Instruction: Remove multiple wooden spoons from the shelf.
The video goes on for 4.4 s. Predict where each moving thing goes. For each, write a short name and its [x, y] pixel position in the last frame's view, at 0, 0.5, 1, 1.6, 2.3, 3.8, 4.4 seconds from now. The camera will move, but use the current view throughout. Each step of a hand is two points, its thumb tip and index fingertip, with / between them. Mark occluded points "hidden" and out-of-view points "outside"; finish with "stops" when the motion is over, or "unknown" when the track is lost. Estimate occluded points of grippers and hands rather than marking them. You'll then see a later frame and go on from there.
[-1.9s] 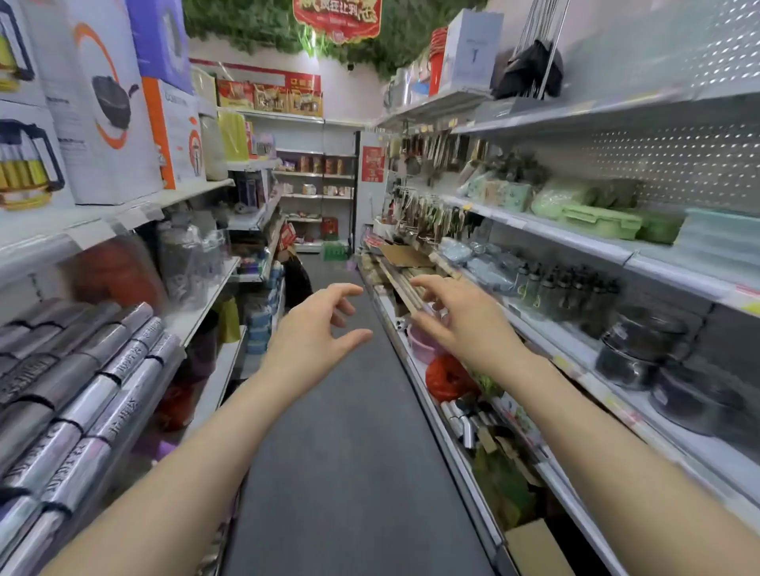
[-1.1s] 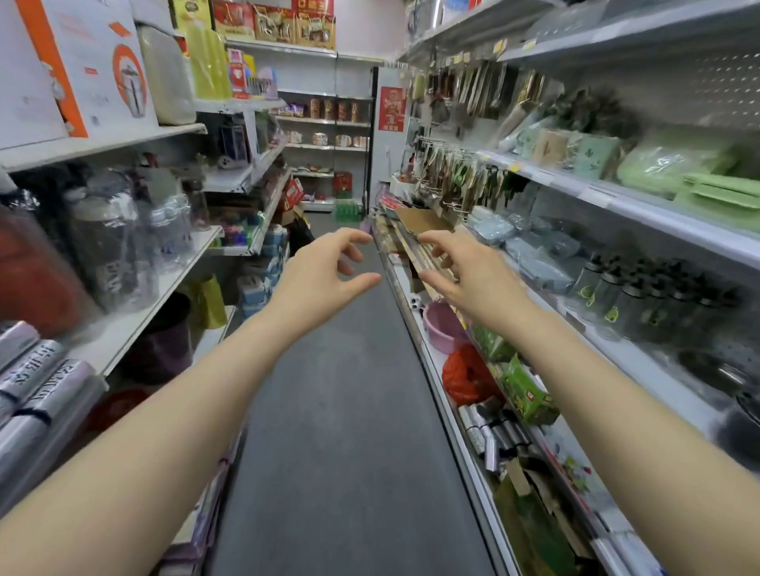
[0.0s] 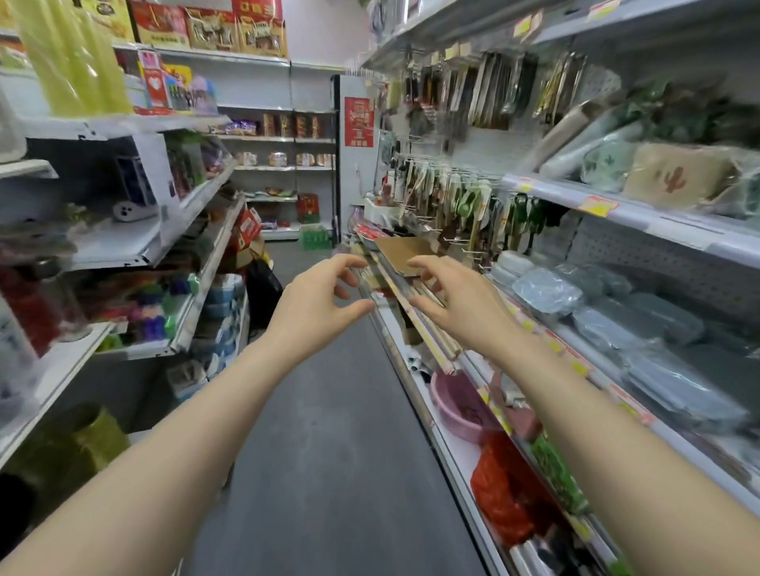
steel spatula and pale wooden spatula bunch: hidden hidden hidden [481, 216] [481, 216] [479, 229] [469, 226]
dark wooden ladle and pale spatulas bunch: hidden hidden hidden [505, 220] [505, 220] [511, 237] [499, 237]
left hand: [376, 301]/[368, 263] [381, 226]/[375, 205] [376, 203]/[375, 188] [422, 204]/[425, 192] [477, 226]/[484, 217] [488, 236]/[492, 234] [483, 230]/[483, 233]
right hand: [410, 297]/[408, 264] [402, 228]/[402, 208] [395, 206]/[397, 192] [436, 211]/[444, 200] [495, 236]/[507, 231] [496, 240]/[502, 239] [487, 240]/[489, 241]

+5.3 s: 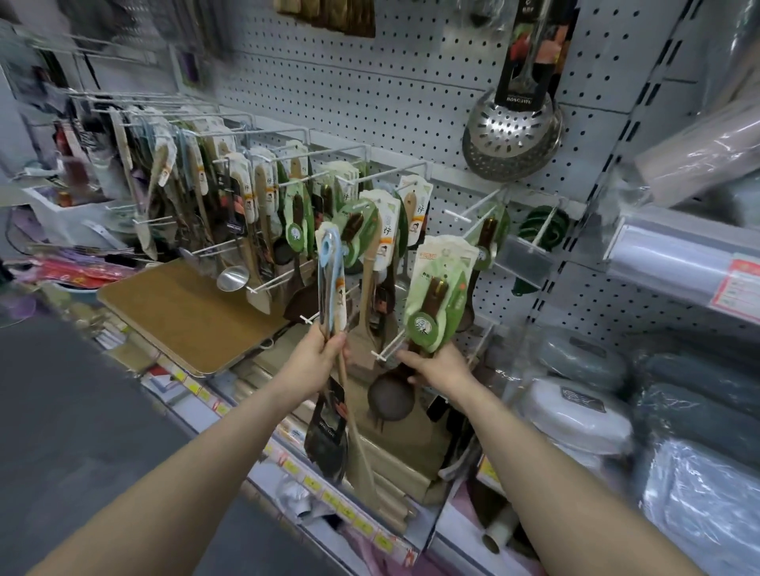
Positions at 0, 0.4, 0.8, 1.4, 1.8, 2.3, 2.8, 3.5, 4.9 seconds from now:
steel spatula and pale wooden spatula bunch: [332, 368] [194, 358] outside outside outside outside outside outside outside
dark wooden ladle and pale spatulas bunch: [417, 347] [315, 345] [122, 302] outside outside outside outside outside [10, 159]
left hand: [342, 333]/[343, 336] [225, 320]/[227, 323] [16, 285]/[13, 291] outside outside outside outside outside [18, 153]/[12, 155]
right hand: [397, 353]/[406, 344] [302, 344]/[318, 342] [88, 295]/[123, 275] outside outside outside outside outside [23, 162]/[37, 163]

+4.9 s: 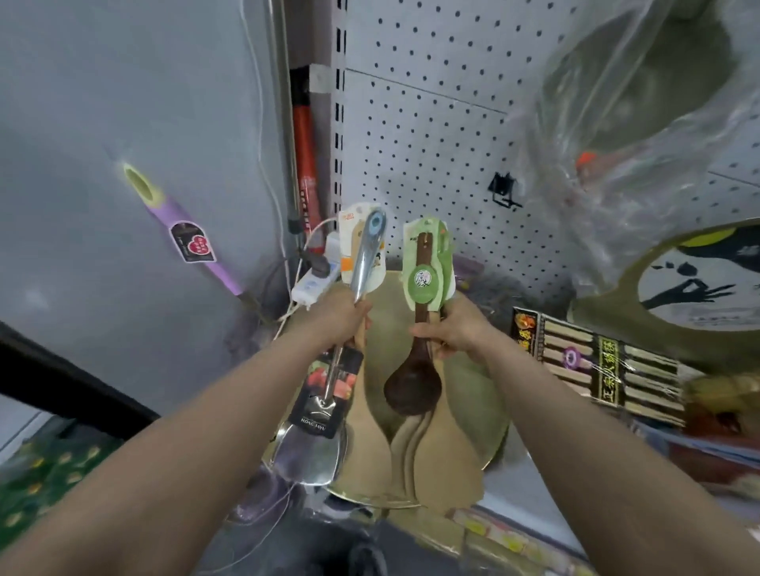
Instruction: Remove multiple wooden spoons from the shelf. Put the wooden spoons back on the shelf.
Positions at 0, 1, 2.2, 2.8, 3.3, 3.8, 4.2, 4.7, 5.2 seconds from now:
steel spatula and pale wooden spatula bunch: [346, 354] [361, 364] [485, 389] hidden hidden hidden hidden hidden hidden
dark wooden ladle and pale spatulas bunch: [425, 356] [422, 379] [550, 426] hidden hidden hidden hidden hidden hidden
left hand: [369, 298]/[367, 313] [372, 323]/[377, 314] outside unknown
right hand: [412, 332]/[421, 314] [401, 347]/[420, 338] outside unknown

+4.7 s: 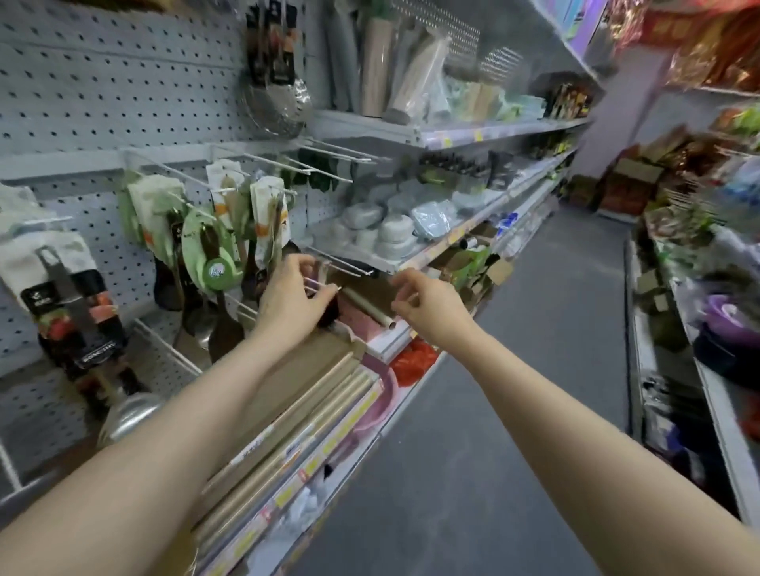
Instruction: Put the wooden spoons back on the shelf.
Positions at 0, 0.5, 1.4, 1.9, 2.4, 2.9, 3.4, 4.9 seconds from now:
dark, pale and steel spatulas bunch: [266, 246] [266, 246] [279, 274] [266, 269] [260, 267] [269, 267] [277, 270] [270, 485]
dark wooden ladle and pale spoon bunch: [230, 214] [230, 214] [230, 214] [230, 214] [230, 214] [246, 239] [254, 248] [293, 373]
left hand: [336, 284]/[313, 263] [292, 257]/[255, 242] [291, 276]/[289, 279] [291, 269]/[262, 267] [285, 262]/[264, 267] [285, 258]/[272, 253] [285, 272]/[287, 260] [255, 454]/[258, 447]
right hand: [394, 301]/[391, 282] [343, 251]/[338, 235] [312, 268]/[296, 259] [299, 253]/[280, 239] [280, 267]/[242, 241] [268, 261]/[240, 254] [261, 268]/[253, 269] [285, 385]/[288, 388]

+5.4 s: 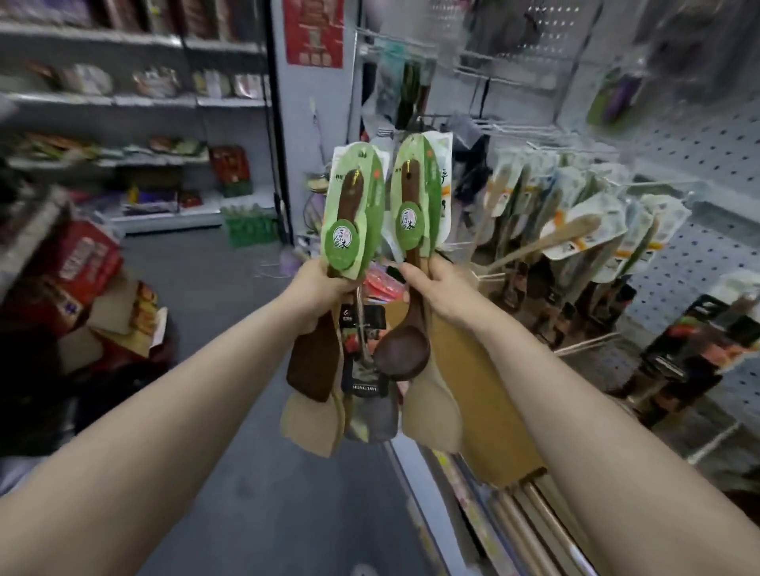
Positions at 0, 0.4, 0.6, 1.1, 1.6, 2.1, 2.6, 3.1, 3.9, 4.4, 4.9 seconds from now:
dark, pale and steel spatulas bunch: [340, 303] [274, 244] [251, 229] [216, 179] [241, 138] [261, 123] [284, 125] [313, 135] [329, 150] [329, 160] [326, 160]
dark wooden ladle and pale spoon bunch: [418, 295] [331, 210] [300, 194] [248, 148] [268, 112] [282, 107] [302, 121] [337, 148] [349, 173] [347, 176] [343, 166]
left hand: [365, 279]/[364, 269] [292, 218]/[290, 215] [263, 204]/[262, 200] [225, 162]/[224, 157] [251, 121]/[250, 119] [272, 113]/[271, 111] [298, 125]/[300, 126] [330, 142]/[331, 140] [349, 159]/[351, 155] [344, 164]/[345, 167] [340, 163]/[341, 165]
right hand: [401, 260]/[405, 268] [316, 195]/[320, 205] [287, 183]/[292, 196] [243, 141]/[249, 153] [266, 110]/[270, 114] [284, 106]/[286, 111] [311, 119]/[311, 125] [345, 147]/[345, 150] [356, 168]/[361, 173] [359, 169]/[359, 176] [351, 160]/[358, 161]

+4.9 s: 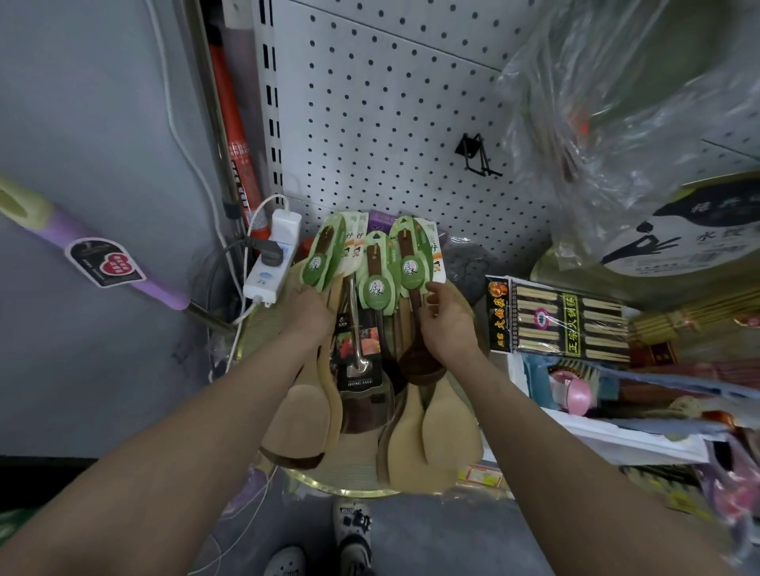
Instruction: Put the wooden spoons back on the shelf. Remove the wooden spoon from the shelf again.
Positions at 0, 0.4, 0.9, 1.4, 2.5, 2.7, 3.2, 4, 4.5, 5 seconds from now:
dark, pale and steel spatulas bunch: [323, 354] [316, 394] [316, 394] hidden hidden hidden hidden hidden hidden hidden
left hand: [327, 309]/[319, 304] [411, 306]/[405, 280] outside outside unknown
right hand: [425, 303]/[428, 286] [444, 308]/[450, 278] outside outside unknown

